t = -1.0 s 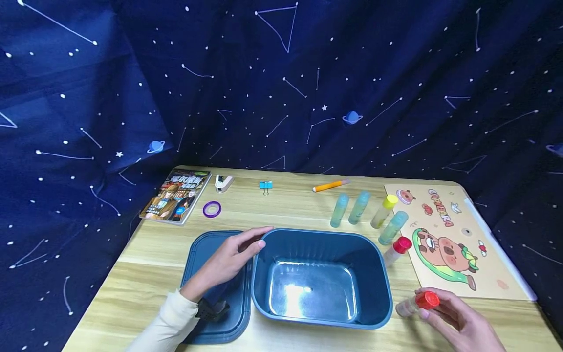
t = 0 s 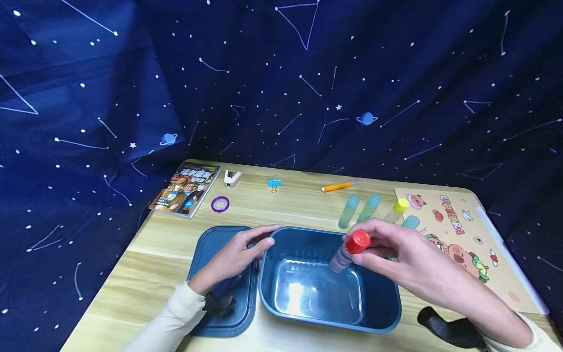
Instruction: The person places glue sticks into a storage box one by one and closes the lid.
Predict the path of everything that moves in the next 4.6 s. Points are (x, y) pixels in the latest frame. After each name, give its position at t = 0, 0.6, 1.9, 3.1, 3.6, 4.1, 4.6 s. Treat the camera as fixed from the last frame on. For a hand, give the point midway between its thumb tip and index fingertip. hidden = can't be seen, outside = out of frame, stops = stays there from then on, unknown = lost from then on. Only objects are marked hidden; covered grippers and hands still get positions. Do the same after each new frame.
red-capped clear glue stick: (348, 252) (290, 259) (285, 255) stops
pink-capped clear glue stick: (407, 255) (407, 255) (407, 255) (407, 254) (423, 250) (379, 239) (297, 270)
right hand: (354, 250) (293, 261) (331, 253) (414, 253) (435, 246) (389, 237) (296, 271)

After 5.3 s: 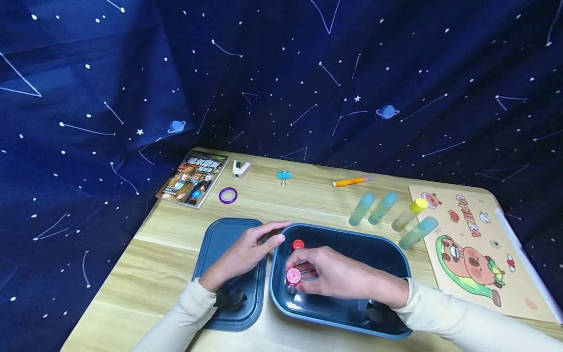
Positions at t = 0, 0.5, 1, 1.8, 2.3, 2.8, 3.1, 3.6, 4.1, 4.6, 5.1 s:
green glue stick: (419, 233) (419, 233) (419, 233) (419, 233) (419, 233) (419, 232) (433, 230) (414, 230) (342, 253) (319, 258) (318, 259)
right hand: (294, 284) (292, 285) (305, 277) (440, 237) (438, 234) (431, 226) (447, 224) (428, 225) (346, 249) (323, 259) (321, 260)

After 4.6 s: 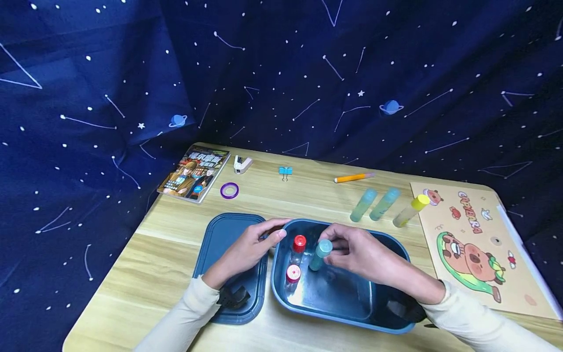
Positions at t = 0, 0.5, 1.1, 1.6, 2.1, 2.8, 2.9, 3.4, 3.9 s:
yellow-capped glue stick: (412, 210) (412, 210) (412, 210) (412, 210) (412, 210) (417, 210) (423, 208) (439, 218) (358, 269)
right hand: (325, 255) (323, 256) (328, 248) (420, 223) (433, 210) (431, 200) (437, 200) (455, 211) (363, 265)

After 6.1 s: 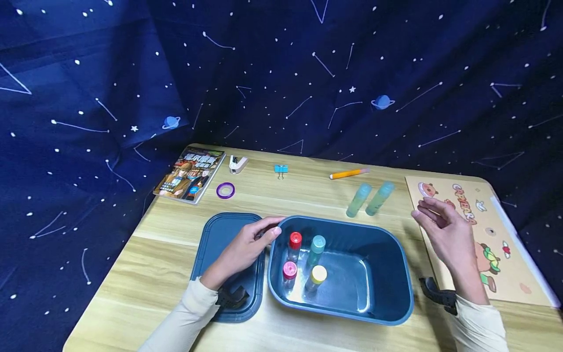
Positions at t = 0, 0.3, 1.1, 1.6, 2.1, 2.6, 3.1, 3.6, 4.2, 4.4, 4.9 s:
green glue stick: (380, 198) (380, 198) (388, 198) (421, 210) (387, 263) (356, 259) (350, 261) (347, 257) stops
right hand: (420, 207) (400, 199) (394, 193) (425, 205) (391, 261) (357, 259) (352, 263) (349, 259) (374, 242) (411, 227) (388, 211)

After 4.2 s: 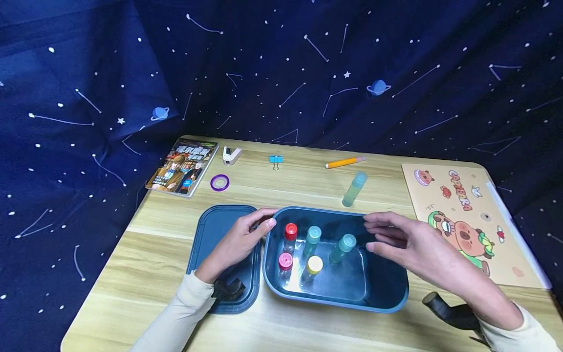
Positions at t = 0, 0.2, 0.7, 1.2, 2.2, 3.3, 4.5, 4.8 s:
green glue stick: (355, 189) (355, 189) (355, 189) (353, 189) (434, 239) (349, 274) stops
right hand: (369, 233) (406, 217) (384, 200) (361, 183) (445, 235) (355, 275) (349, 274) (375, 257)

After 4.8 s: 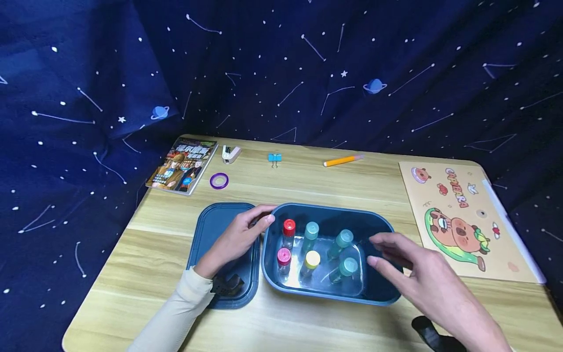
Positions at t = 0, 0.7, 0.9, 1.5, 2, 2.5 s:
left hand: (279, 214) (278, 215) (274, 213) (200, 225) (199, 229) (205, 221)
right hand: (371, 251) (396, 228) stops

